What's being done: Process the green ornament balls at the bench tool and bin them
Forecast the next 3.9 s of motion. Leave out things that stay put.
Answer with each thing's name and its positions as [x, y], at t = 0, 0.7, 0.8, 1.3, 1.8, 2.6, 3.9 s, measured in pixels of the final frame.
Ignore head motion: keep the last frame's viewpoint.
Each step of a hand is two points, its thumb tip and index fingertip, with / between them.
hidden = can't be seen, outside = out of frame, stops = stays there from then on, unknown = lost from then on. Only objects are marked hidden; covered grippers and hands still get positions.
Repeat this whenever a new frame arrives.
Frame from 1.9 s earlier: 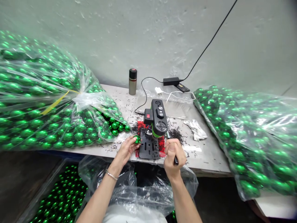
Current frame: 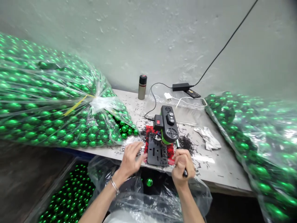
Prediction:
green ornament ball: [136, 132] [141, 138] [146, 143] [157, 150] [158, 150] [159, 150] hidden
drill press lever with black grip: [185, 171] [184, 172] [184, 171] [182, 172] [182, 172] [173, 170] [184, 171]
left hand: [144, 154]/[144, 142] [141, 137]/[141, 134] [146, 141]/[147, 139] [159, 152]/[160, 146] [160, 152]/[160, 146] [161, 153]/[159, 146] [141, 136]/[139, 131]
right hand: [181, 157]/[175, 167] [180, 157]/[174, 166] [179, 157]/[174, 166] [177, 158]/[173, 165] [177, 159]/[173, 165] [171, 163]/[166, 166] [181, 156]/[176, 167]

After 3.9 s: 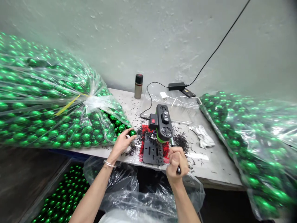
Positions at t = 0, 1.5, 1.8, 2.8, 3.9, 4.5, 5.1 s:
green ornament ball: [132, 133] [151, 147] [153, 147] [154, 148] hidden hidden hidden
green ornament ball: hidden hidden hidden hidden [128, 129] [154, 148] [155, 148]
drill press lever with black grip: [178, 168] [177, 169] [177, 169] [171, 170] [179, 168] [186, 163] [177, 170]
left hand: [136, 136]/[135, 130] [152, 150]/[152, 144] [155, 150]/[153, 145] [155, 151]/[154, 146] [131, 132]/[129, 128] [155, 150]/[154, 144] [156, 150]/[155, 145]
right hand: [175, 154]/[170, 165] [173, 156]/[168, 164] [173, 156]/[168, 163] [170, 162]/[164, 165] [175, 153]/[170, 164] [181, 146]/[174, 157] [174, 157]/[168, 164]

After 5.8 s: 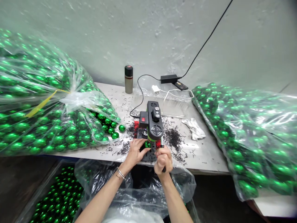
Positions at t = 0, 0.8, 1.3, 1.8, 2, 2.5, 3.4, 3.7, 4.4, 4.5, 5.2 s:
green ornament ball: [148, 145] [143, 174] hidden hidden hidden hidden hidden hidden hidden hidden hidden
green ornament ball: [115, 136] [115, 136] [121, 131] [139, 144] [145, 145] [147, 146] [148, 145] [145, 156] hidden hidden hidden
green ornament ball: hidden hidden hidden [117, 134] [117, 134] [117, 134] [117, 134] [117, 134] [117, 134] [121, 137] [146, 145]
drill press lever with black grip: [164, 168] [170, 167] [169, 167] [169, 167] [169, 167] [168, 167] [162, 166] [174, 164] [169, 166] stops
left hand: [148, 147]/[148, 141] [136, 160]/[136, 146] [122, 134]/[122, 128] [143, 146]/[141, 138] [146, 148]/[145, 141] [148, 148]/[148, 141] [149, 147]/[148, 141] [145, 159]/[147, 149] [125, 135]/[120, 129] [125, 137]/[122, 131] [147, 147]/[147, 140]
right hand: [162, 159]/[157, 163] [166, 152]/[161, 163] [165, 152]/[161, 163] [164, 153]/[160, 162] [164, 153]/[160, 162] [164, 154]/[159, 162] [160, 158]/[156, 162] [168, 149]/[163, 159] [166, 152]/[160, 162] [166, 151]/[160, 161] [165, 154]/[159, 161]

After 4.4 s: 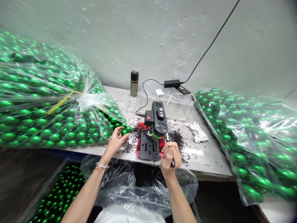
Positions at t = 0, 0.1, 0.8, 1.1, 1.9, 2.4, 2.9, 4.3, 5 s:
green ornament ball: [124, 132] [127, 135] [150, 144] [151, 144] [152, 145] [148, 184] hidden hidden hidden
green ornament ball: [129, 129] [129, 129] [129, 129] [129, 129] [129, 129] [129, 129] [130, 129] [150, 145] [152, 145]
left hand: [130, 134]/[126, 129] [131, 135]/[127, 130] [150, 147]/[150, 140] [152, 147]/[151, 140] [153, 147]/[152, 141] [142, 163]/[144, 151] [132, 130]/[131, 128] [151, 148]/[151, 142] [153, 148]/[151, 141]
right hand: [169, 149]/[164, 158] [170, 149]/[164, 158] [168, 151]/[163, 158] [167, 152]/[163, 159] [166, 155]/[160, 159] [170, 148]/[164, 157] [169, 149]/[163, 158] [168, 149]/[164, 157] [166, 156]/[160, 159]

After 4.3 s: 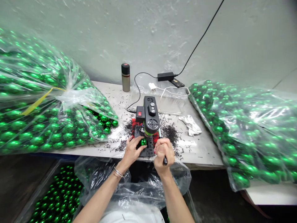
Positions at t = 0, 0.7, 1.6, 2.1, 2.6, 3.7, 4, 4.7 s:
green ornament ball: [143, 142] [145, 142] [143, 155] hidden hidden hidden hidden hidden
green ornament ball: [115, 123] [115, 123] [115, 123] [124, 129] [134, 136] [144, 142] [145, 141] [142, 150]
drill press lever with black grip: [165, 160] [160, 161] [169, 156] [166, 158] [165, 158] [160, 161] [159, 161] [169, 155]
left hand: [145, 145]/[144, 138] [147, 144]/[145, 138] [147, 160]/[144, 145] [119, 123]/[120, 123] [136, 136]/[136, 135] [145, 144]/[145, 138] [146, 144]/[145, 138] [145, 156]/[143, 144]
right hand: [160, 146]/[156, 155] [158, 153]/[153, 156] [164, 141]/[158, 151] [161, 144]/[156, 152] [161, 146]/[155, 155] [158, 151]/[153, 156] [158, 153]/[153, 155] [163, 142]/[158, 151]

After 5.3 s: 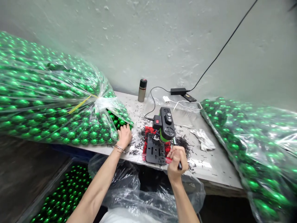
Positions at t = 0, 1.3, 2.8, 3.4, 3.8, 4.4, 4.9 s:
green ornament ball: hidden [149, 145] [157, 148] [157, 149] [157, 149] [156, 161] hidden
drill press lever with black grip: [179, 165] [179, 166] [182, 163] [174, 168] [173, 168] [184, 163] [181, 165]
left hand: [130, 131]/[128, 125] [149, 144]/[149, 143] [158, 151]/[157, 145] [158, 152]/[157, 146] [158, 151]/[157, 146] [156, 170]/[154, 150] [138, 130]/[136, 130]
right hand: [176, 152]/[170, 159] [175, 153]/[170, 160] [178, 150]/[173, 159] [173, 159]/[166, 163] [172, 159]/[166, 163] [179, 147]/[175, 158] [177, 152]/[173, 161]

